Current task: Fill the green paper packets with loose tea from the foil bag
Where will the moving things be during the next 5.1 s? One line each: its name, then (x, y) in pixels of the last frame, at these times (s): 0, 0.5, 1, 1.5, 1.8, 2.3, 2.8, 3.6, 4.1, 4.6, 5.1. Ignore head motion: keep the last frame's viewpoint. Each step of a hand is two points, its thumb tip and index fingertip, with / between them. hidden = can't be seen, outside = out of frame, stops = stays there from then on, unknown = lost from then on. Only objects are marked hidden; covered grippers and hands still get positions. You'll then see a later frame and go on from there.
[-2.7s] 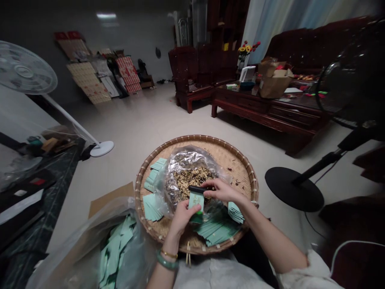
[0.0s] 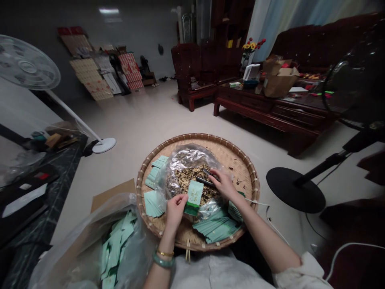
green paper tea packet: (194, 197) (197, 205) hidden hidden hidden hidden hidden hidden hidden hidden hidden
green paper tea packet: hidden hidden hidden (198, 203) (198, 202) (197, 204) (195, 203) (195, 206) (195, 205) (194, 204) (180, 199)
left hand: (188, 196)/(189, 198) (192, 199)/(192, 200) (154, 201)/(158, 193) (187, 198)/(186, 190) (196, 202)/(196, 201) (195, 202)/(195, 201) (192, 202)/(193, 198) (188, 202)/(190, 195) (184, 202)/(185, 201) (191, 209)/(191, 195) (184, 203)/(176, 194)
right hand: (208, 177)/(207, 172) (197, 181)/(198, 189) (192, 224)/(192, 222) (197, 192)/(198, 195) (201, 188)/(196, 182) (199, 196)/(192, 188) (202, 192)/(198, 193) (196, 205)/(194, 208) (202, 198)/(195, 206) (200, 190)/(194, 201) (193, 205)/(187, 182)

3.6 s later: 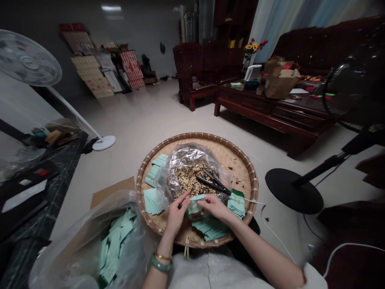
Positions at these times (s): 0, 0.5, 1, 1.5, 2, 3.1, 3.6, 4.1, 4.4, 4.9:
green paper tea packet: (195, 204) (196, 203) (194, 202) (181, 197) (181, 194) (188, 187) (183, 187) (179, 188) (182, 189) (183, 188)
left hand: (189, 200)/(190, 194) (184, 199)/(186, 199) (191, 206)/(192, 193) (184, 200)/(176, 192) (185, 199)/(176, 191) (191, 190)/(186, 181) unknown
right hand: (196, 203)/(194, 206) (203, 196)/(195, 204) (201, 188)/(194, 199) (193, 203)/(188, 181) (193, 188)/(188, 184) (198, 178)/(189, 180) (197, 180)/(191, 179) (191, 186)/(188, 186) (192, 176)/(188, 173) (189, 174)/(187, 174)

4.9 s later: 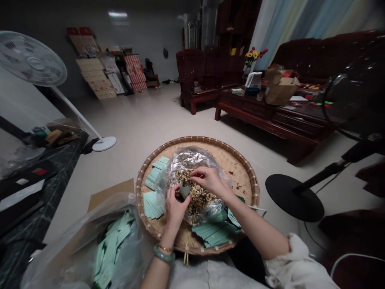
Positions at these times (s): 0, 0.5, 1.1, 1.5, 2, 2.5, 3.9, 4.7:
green paper tea packet: (184, 192) (184, 193) (183, 194) (184, 195) (187, 194) (192, 196) (192, 199) (192, 199)
left hand: (188, 194)/(181, 186) (188, 195)/(181, 186) (188, 194)/(179, 186) (189, 196)/(181, 186) (191, 200)/(183, 185) (192, 204)/(192, 204) (189, 193)/(192, 195) (200, 203)/(196, 200)
right hand: (191, 178)/(189, 177) (189, 184)/(187, 177) (192, 179)/(189, 174) (191, 181)/(188, 182) (191, 191)/(190, 192) (191, 185)/(191, 187) (192, 191)/(197, 195) (202, 184)/(200, 184)

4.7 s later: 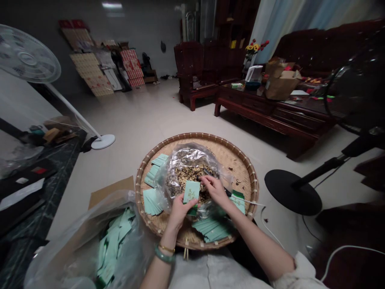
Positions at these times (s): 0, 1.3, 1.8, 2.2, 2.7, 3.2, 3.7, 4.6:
black handheld heat sealer: (218, 186) (205, 186) (206, 186) (210, 186) (211, 186) (206, 186) (211, 180) (211, 184)
green paper tea packet: (191, 196) (195, 197) (195, 199) (198, 199) (193, 195) (194, 199) (191, 198) (134, 204)
left hand: (199, 200)/(195, 197) (203, 203)/(199, 198) (194, 194)/(198, 197) (192, 192)/(196, 196) (191, 193)/(191, 195) (192, 194)/(191, 196) (187, 194)/(188, 195) (137, 205)/(146, 195)
right hand: (201, 180)/(200, 181) (203, 188)/(199, 183) (202, 188)/(199, 184) (205, 185)/(201, 182) (206, 184)/(203, 180) (203, 187)/(202, 182) (209, 178)/(209, 171) (203, 186)/(208, 192)

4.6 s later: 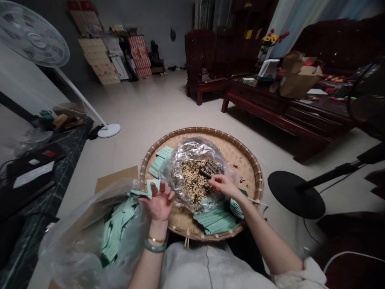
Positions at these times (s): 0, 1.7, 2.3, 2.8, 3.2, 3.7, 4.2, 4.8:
green paper tea packet: hidden hidden hidden hidden (202, 218) (203, 221) (202, 217) (211, 205)
left hand: (142, 194)/(151, 185) (122, 198)/(108, 192) (197, 215)/(203, 213) (198, 218)/(201, 219) (197, 215)/(200, 217) (200, 220)/(201, 216) (200, 216)/(201, 218) (205, 219)/(198, 198)
right hand: (207, 181)/(211, 187) (197, 220)/(198, 218) (201, 212)/(199, 214) (203, 219)/(200, 218) (205, 217)/(201, 215) (206, 218)/(203, 219) (207, 220)/(198, 212) (217, 204)/(219, 204)

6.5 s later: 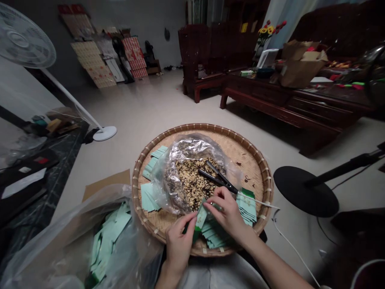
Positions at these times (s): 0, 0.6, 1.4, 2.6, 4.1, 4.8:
green paper tea packet: (200, 220) (198, 200) (195, 212) (183, 205) (194, 184) (193, 185)
left hand: (194, 219)/(197, 215) (189, 205)/(191, 198) (178, 206)/(185, 200) (186, 209)/(179, 196) (194, 190)/(190, 175) (194, 189)/(189, 175)
right hand: (207, 203)/(206, 204) (203, 199)/(198, 200) (200, 208)/(190, 214) (195, 194)/(188, 178) (206, 175)/(198, 174) (199, 178)/(189, 174)

